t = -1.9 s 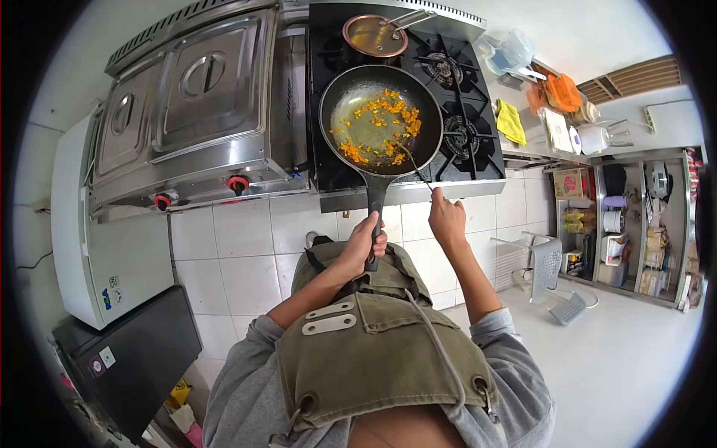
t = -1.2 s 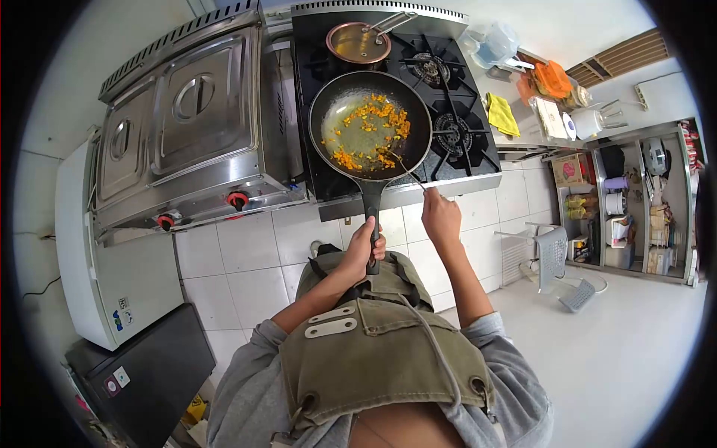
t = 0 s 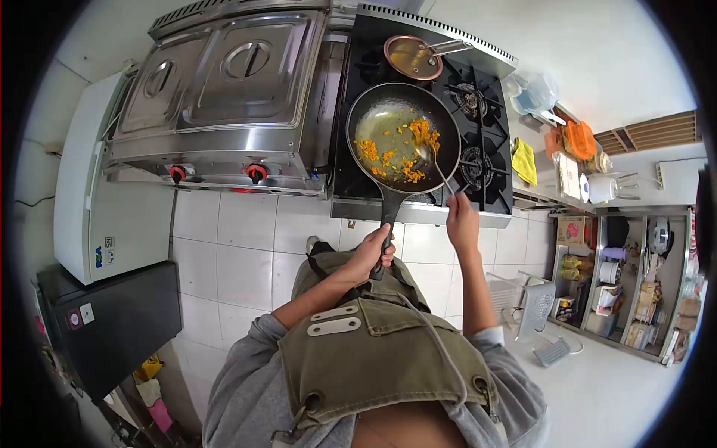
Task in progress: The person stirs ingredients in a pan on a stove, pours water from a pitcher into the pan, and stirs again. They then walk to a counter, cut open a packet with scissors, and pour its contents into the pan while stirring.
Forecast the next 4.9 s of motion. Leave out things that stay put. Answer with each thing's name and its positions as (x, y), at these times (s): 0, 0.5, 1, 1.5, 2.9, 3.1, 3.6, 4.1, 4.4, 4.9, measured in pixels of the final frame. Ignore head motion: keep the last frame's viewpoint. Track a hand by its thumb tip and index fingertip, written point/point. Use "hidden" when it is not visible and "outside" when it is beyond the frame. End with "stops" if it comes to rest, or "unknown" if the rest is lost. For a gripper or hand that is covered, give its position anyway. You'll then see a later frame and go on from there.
metal spoon: (437, 167) (423, 164) (428, 139) (401, 146) (421, 159) (450, 150) (405, 179) (412, 154) (431, 146) (433, 155)
right hand: (452, 198)/(454, 205) (425, 175)/(432, 177) (438, 154)/(441, 154) (414, 154)/(414, 162) (442, 171)/(448, 176) (461, 164)/(465, 166) (430, 185)/(431, 195) (431, 161)/(435, 170) (444, 153)/(445, 165) (449, 165)/(449, 169)

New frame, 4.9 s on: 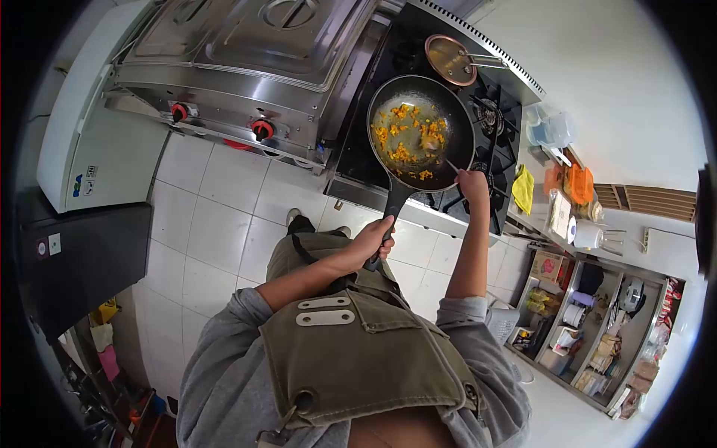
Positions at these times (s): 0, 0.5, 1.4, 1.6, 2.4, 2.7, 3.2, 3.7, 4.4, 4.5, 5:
metal spoon: (446, 159) (440, 148) (471, 146) (485, 144) (479, 144) (437, 138) (425, 144) (427, 147) (432, 147) (461, 139) (441, 175)
left hand: (391, 217)/(392, 232) (391, 217)/(392, 232) (397, 236)/(386, 231) (421, 209)/(408, 188) (449, 250)/(439, 207) (391, 232)/(393, 240) (387, 224)/(391, 240) stops
right hand: (459, 173)/(457, 176) (453, 156)/(453, 170) (478, 165)/(471, 174) (475, 171)/(478, 171) (471, 172)/(468, 177) (447, 152)/(443, 165) (432, 154)/(437, 168) (438, 155)/(446, 167) (443, 156)/(444, 165) (462, 172)/(464, 178) (448, 226)/(450, 222)

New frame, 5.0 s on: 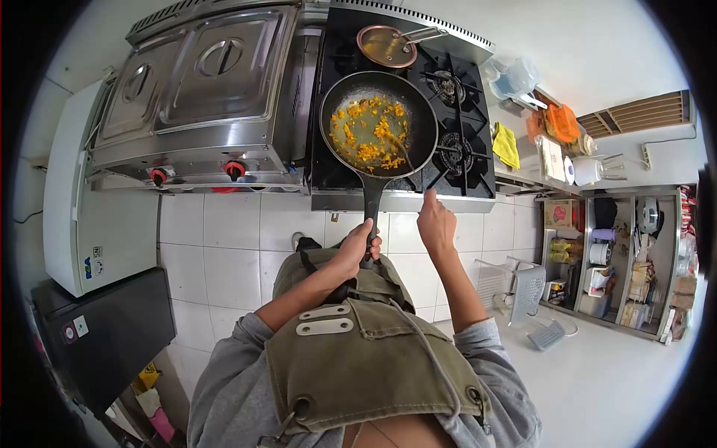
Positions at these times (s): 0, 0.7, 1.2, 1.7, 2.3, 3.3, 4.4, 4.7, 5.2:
metal spoon: (407, 158) (409, 180) (414, 164) (389, 151) (382, 156) (415, 154) (437, 160) (432, 137) (381, 150)
left hand: (369, 220)/(376, 233) (368, 220)/(376, 234) (366, 221)/(374, 234) (363, 222)/(373, 235) (362, 221)/(372, 234) (339, 226)/(346, 233) (351, 213)/(345, 214) (327, 234)/(331, 237) (367, 235)/(377, 236)
right hand: (429, 205)/(430, 200) (426, 203)/(428, 204) (431, 183)/(434, 192) (408, 159)/(410, 161) (405, 163)/(404, 168) (430, 176)/(430, 179) (459, 190)/(457, 187) (446, 149)/(448, 149) (406, 158)/(406, 158)

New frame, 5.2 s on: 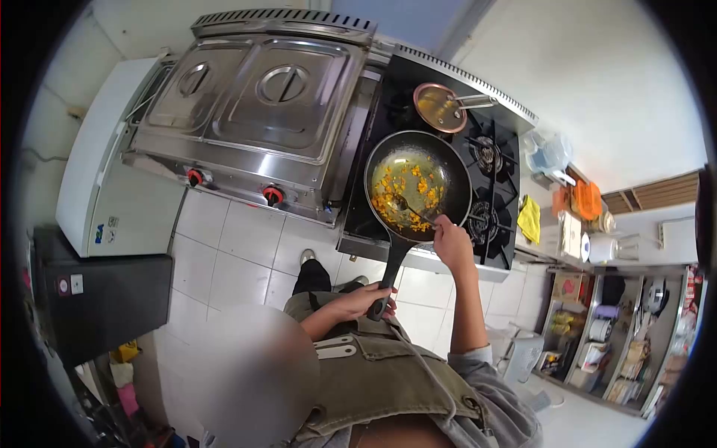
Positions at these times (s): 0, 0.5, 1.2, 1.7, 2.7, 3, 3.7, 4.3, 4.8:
metal spoon: (418, 214) (438, 208) (434, 218) (465, 210) (454, 166) (442, 180) (418, 203) (433, 217) (430, 228)
left hand: (389, 290)/(396, 292) (392, 292)/(397, 298) (392, 291)/(395, 299) (385, 269)/(371, 281) (371, 255)/(356, 258) stops
right hand: (439, 227)/(439, 226) (439, 225)/(441, 225) (434, 240)/(437, 239) (471, 239)/(474, 237) (464, 191)/(464, 188) (462, 201)/(459, 194) (438, 225)/(438, 220) (443, 239)/(446, 240) (439, 244)/(442, 245)

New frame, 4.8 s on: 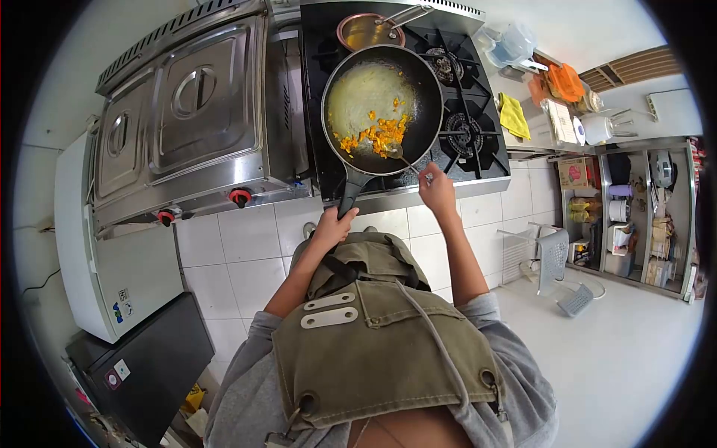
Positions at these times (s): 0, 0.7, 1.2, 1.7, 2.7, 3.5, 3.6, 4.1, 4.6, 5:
metal spoon: (408, 162) (411, 163) (408, 164) (404, 166) (400, 164) (399, 166) (406, 163) (395, 169) (385, 164) (401, 166)
right hand: (423, 176)/(426, 176) (425, 174)/(428, 175) (423, 177)/(426, 176) (424, 175)/(426, 178) (414, 180)/(418, 179) (414, 175)/(417, 177) (421, 173)/(423, 175) (410, 180)/(412, 184) (398, 177)/(400, 185) (415, 175)/(420, 190)

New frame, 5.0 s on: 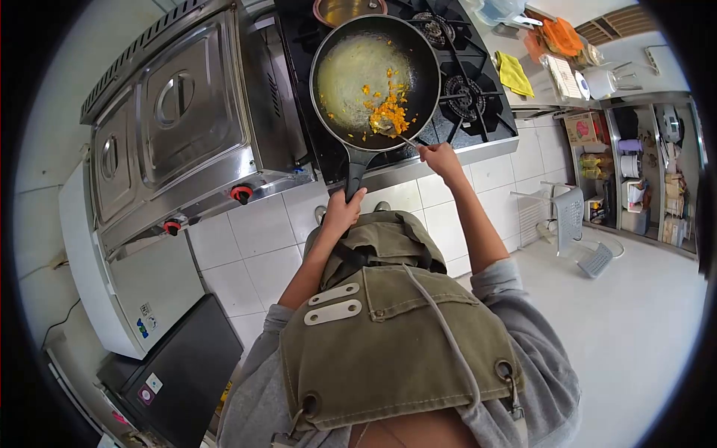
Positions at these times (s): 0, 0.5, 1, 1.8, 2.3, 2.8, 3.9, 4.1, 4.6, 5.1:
metal spoon: (402, 138) (416, 120) (414, 133) (413, 128) (423, 124) (408, 137) (425, 121) (430, 120) (407, 139) (421, 129)
right hand: (418, 145)/(426, 160) (429, 135)/(432, 151) (427, 138)/(434, 149) (428, 139)/(433, 148) (435, 136)/(439, 152) (421, 149)/(427, 165) (437, 137)/(440, 145) (439, 132)/(444, 143) (424, 147)/(427, 163) (437, 137)/(440, 151)

